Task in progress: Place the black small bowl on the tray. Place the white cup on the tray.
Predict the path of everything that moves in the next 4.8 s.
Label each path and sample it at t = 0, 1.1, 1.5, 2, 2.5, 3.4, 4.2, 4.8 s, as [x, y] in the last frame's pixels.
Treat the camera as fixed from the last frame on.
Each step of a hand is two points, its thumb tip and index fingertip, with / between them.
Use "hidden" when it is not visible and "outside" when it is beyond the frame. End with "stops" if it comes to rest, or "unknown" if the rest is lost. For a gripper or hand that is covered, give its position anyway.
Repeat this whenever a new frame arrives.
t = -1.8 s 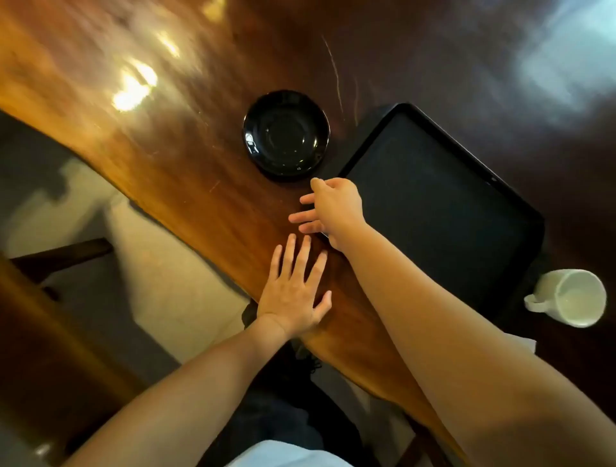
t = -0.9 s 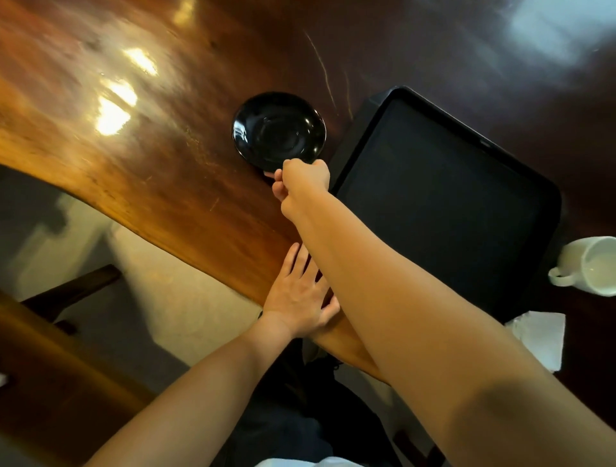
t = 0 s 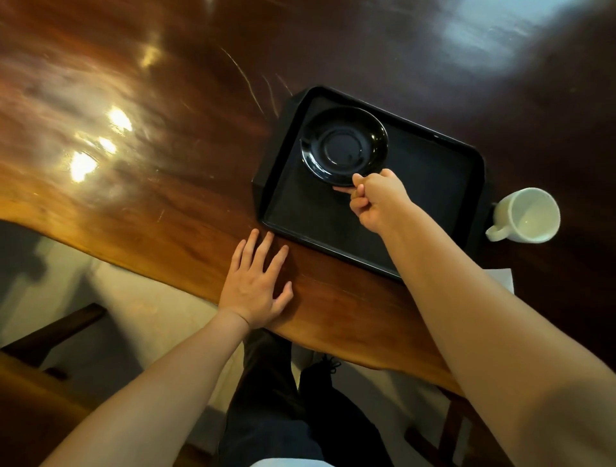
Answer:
small black bowl: [344, 145] [340, 129] stops
white cup: [528, 216] [528, 216] [528, 216] [528, 216] [529, 215] [525, 213] [476, 172] [471, 170]
left hand: [293, 280]/[283, 247] [292, 282]/[283, 248] [296, 284]/[283, 250] [379, 327]/[367, 288] [394, 327]/[383, 286] stops
right hand: [361, 188]/[363, 175] [348, 166]/[350, 165] [363, 178]/[360, 177] [482, 238]/[474, 239] [510, 240]/[502, 244] [516, 241]/[506, 243] [464, 203]/[461, 208] [454, 198]/[447, 202]

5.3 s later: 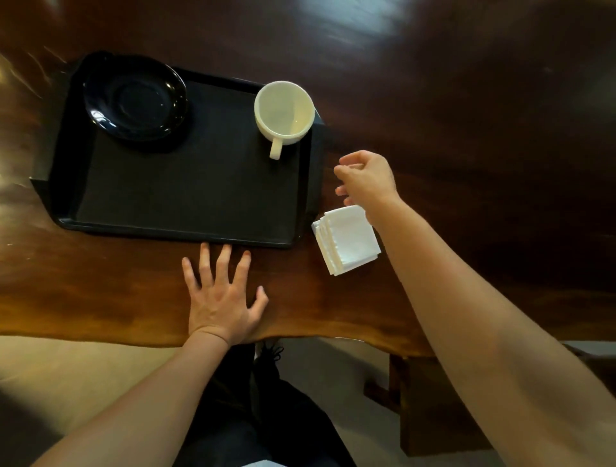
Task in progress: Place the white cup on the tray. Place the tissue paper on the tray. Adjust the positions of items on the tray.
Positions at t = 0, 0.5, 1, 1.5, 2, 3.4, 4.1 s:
white cup: [284, 114] [284, 114] [284, 114] [284, 114] [284, 114] [273, 103] [276, 94]
folded white tissue paper: [346, 239] [343, 238] [343, 241] [330, 218] [256, 183] [211, 189] [211, 189]
right hand: [338, 166]/[340, 160] [343, 234]/[370, 215] [348, 242]/[355, 231] [340, 217]/[340, 194] [272, 190]/[273, 163] [261, 139]/[256, 144] [263, 131]/[264, 133]

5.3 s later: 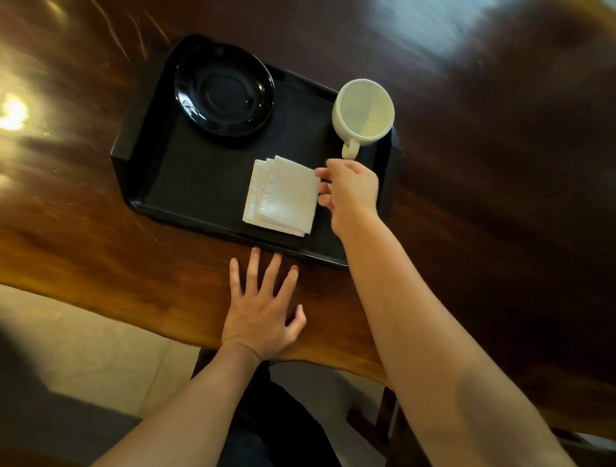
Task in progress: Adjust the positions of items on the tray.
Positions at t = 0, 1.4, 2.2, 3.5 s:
small black bowl: [224, 90] [246, 94] stops
right hand: [332, 165]/[327, 163] [261, 145]/[262, 144] [267, 232]/[273, 196] [262, 200]/[304, 179]

